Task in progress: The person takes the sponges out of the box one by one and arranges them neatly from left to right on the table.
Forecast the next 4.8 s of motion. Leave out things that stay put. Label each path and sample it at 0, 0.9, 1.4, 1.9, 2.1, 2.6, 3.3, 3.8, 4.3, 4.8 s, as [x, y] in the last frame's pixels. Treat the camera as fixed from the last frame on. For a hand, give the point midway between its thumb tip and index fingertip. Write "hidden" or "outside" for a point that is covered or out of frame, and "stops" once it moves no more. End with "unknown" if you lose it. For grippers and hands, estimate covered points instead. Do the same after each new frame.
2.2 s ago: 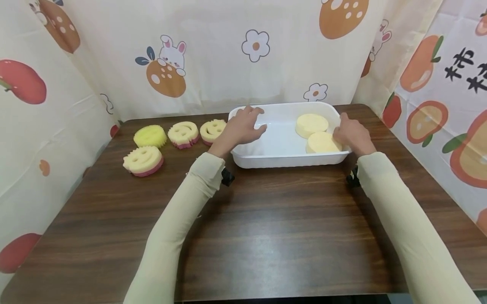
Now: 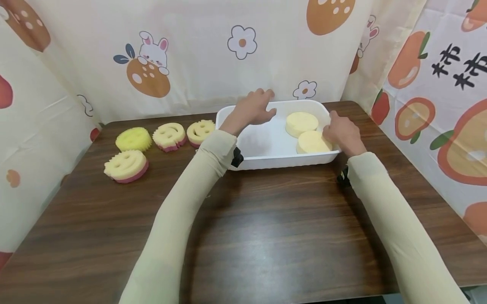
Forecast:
left hand: [274, 101] [287, 101] [291, 100] [295, 103] [297, 104] [300, 106] [301, 111] [301, 112] [302, 115] [302, 118]

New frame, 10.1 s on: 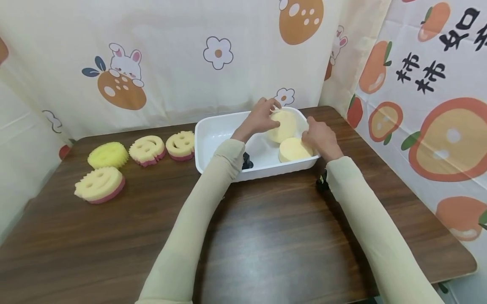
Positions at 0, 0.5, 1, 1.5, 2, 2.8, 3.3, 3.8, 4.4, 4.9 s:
round pale yellow sponge: [282, 126] [281, 124] [278, 120] [273, 115] [269, 113] [264, 113] [254, 111] [243, 112] [225, 109] [213, 110]
left hand: [280, 116] [280, 114] [277, 110] [273, 105] [269, 102] [263, 99] [255, 98] [242, 97] [220, 93] [206, 93]

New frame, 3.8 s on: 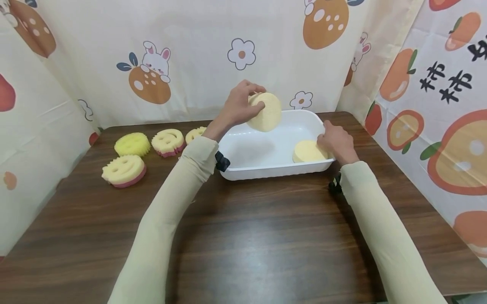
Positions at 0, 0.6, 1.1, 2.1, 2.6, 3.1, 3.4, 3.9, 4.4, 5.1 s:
round pale yellow sponge: [264, 111] [247, 108] [236, 108] [218, 117] [207, 124] [198, 133] [193, 138] [186, 145] [183, 155] [178, 162]
left hand: [264, 97] [244, 92] [231, 92] [213, 99] [202, 105] [195, 114] [191, 120] [184, 128] [182, 138] [178, 145]

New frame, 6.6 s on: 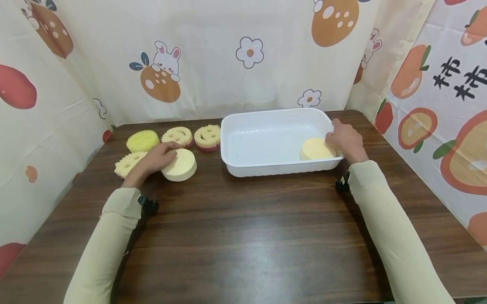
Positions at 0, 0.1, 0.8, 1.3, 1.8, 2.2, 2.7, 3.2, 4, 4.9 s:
left hand: [177, 149] [176, 150] [176, 153] [176, 153] [177, 151] [176, 152] [177, 149] [179, 145] [185, 136] [196, 131]

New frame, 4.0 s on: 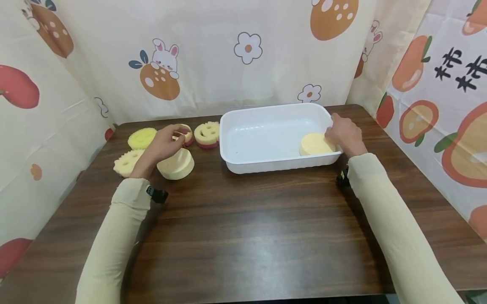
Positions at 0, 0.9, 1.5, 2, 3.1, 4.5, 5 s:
left hand: [184, 133] [194, 128] [205, 124] [211, 120] [225, 114] [245, 115] [252, 116]

